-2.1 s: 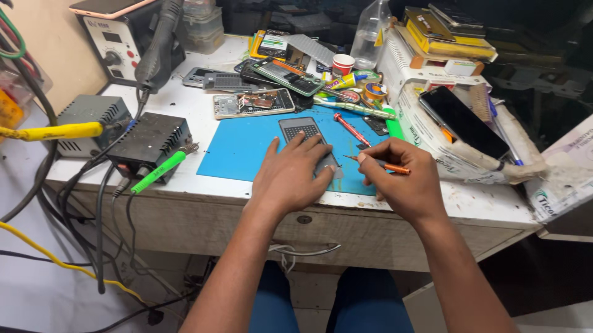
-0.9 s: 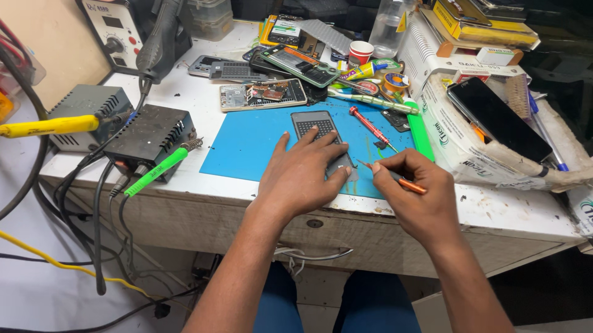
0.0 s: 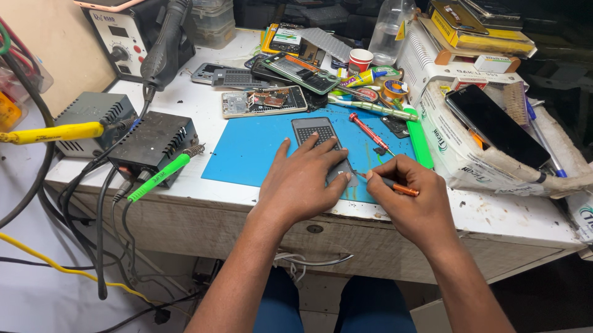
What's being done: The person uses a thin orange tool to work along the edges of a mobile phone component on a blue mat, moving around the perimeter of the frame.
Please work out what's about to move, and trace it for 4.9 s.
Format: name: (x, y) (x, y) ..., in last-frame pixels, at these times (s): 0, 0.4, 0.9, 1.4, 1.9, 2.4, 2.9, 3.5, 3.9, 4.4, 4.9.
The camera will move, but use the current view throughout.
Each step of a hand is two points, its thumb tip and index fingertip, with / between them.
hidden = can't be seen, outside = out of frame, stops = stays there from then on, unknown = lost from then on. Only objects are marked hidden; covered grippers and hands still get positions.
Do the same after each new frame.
thin orange-handled precision tool: (386, 183) (385, 183) (389, 180) (387, 185) (382, 182) (390, 170) (389, 174) (387, 173) (385, 172) (387, 175) (395, 175)
right hand: (370, 178)/(374, 182) (369, 179)/(372, 181) (373, 173)/(376, 176) (368, 179)/(373, 184) (365, 177)/(368, 175) (375, 169)/(371, 164) (371, 171)/(372, 171) (369, 172)/(372, 173) stops

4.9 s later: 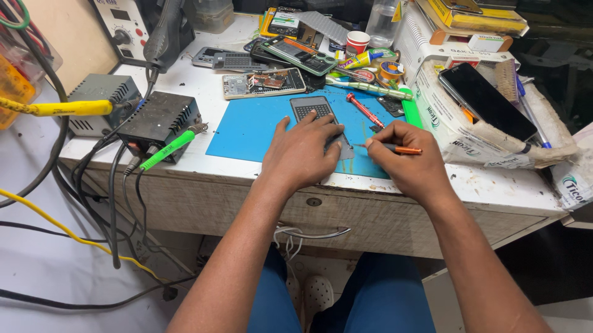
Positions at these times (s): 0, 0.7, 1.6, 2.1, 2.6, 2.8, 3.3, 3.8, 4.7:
thin orange-handled precision tool: (387, 148) (386, 146) (391, 150) (425, 141) (423, 142) (423, 141) (422, 144) (420, 145) (381, 145)
left hand: (335, 147)/(339, 129) (335, 149)/(339, 129) (353, 147)/(357, 136) (376, 116)/(357, 125) (302, 71)/(321, 54) (303, 71)/(322, 57) (304, 73)/(323, 58) (319, 39)/(321, 13) (337, 142)/(332, 133)
right hand: (367, 144)/(371, 147) (370, 143)/(374, 144) (374, 146)/(375, 149) (415, 130)/(412, 133) (409, 131)/(408, 133) (408, 130)/(406, 133) (406, 131)/(405, 134) (402, 134)/(402, 131) (364, 141)/(365, 146)

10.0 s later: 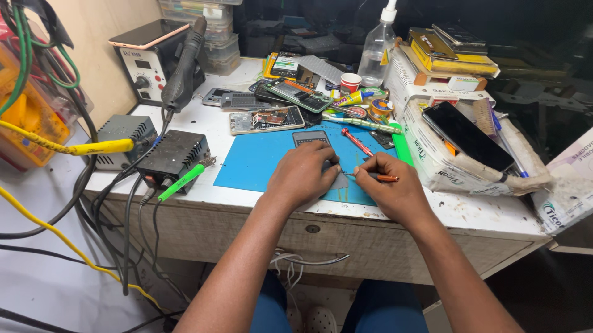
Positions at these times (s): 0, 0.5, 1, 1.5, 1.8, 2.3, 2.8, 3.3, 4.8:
thin orange-handled precision tool: (371, 177) (370, 174) (371, 175) (372, 174) (372, 175) (371, 174) (370, 175) (371, 175) (393, 153)
right hand: (357, 173)/(362, 179) (357, 171)/(361, 174) (356, 172)/(362, 178) (357, 170)/(361, 175) (356, 170)/(361, 177) (356, 171)/(362, 178) (355, 171)/(362, 178) (356, 172)/(362, 177) (367, 161)/(375, 147)

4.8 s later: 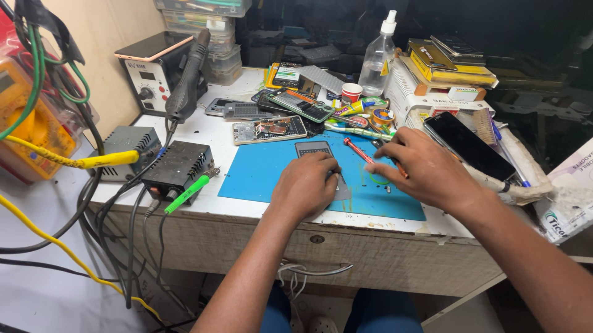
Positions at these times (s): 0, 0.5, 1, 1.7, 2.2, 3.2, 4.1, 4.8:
thin orange-handled precision tool: (397, 164) (373, 188) (371, 193) stops
right hand: (372, 171)/(378, 158) (360, 188)/(361, 184) (358, 190)/(360, 192) (357, 187)/(362, 193) (357, 187)/(363, 195) (355, 187)/(361, 193) (357, 184)/(363, 189) (361, 184)/(367, 191)

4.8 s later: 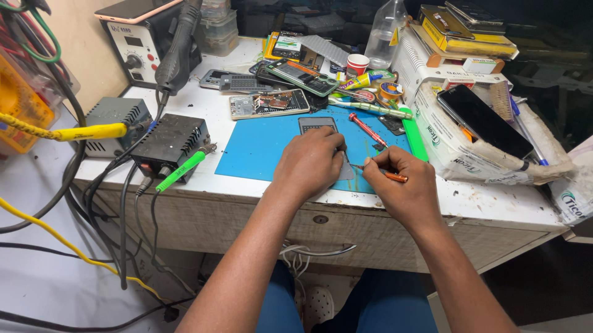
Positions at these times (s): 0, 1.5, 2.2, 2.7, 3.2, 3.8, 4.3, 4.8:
thin orange-handled precision tool: (379, 173) (397, 161) (382, 154) (383, 155) (384, 166) (379, 167) stops
right hand: (366, 164)/(372, 171) (376, 151)/(377, 152) (372, 142)/(370, 134) (365, 153)/(368, 145) (366, 162)/(370, 157) (362, 165)/(366, 167) stops

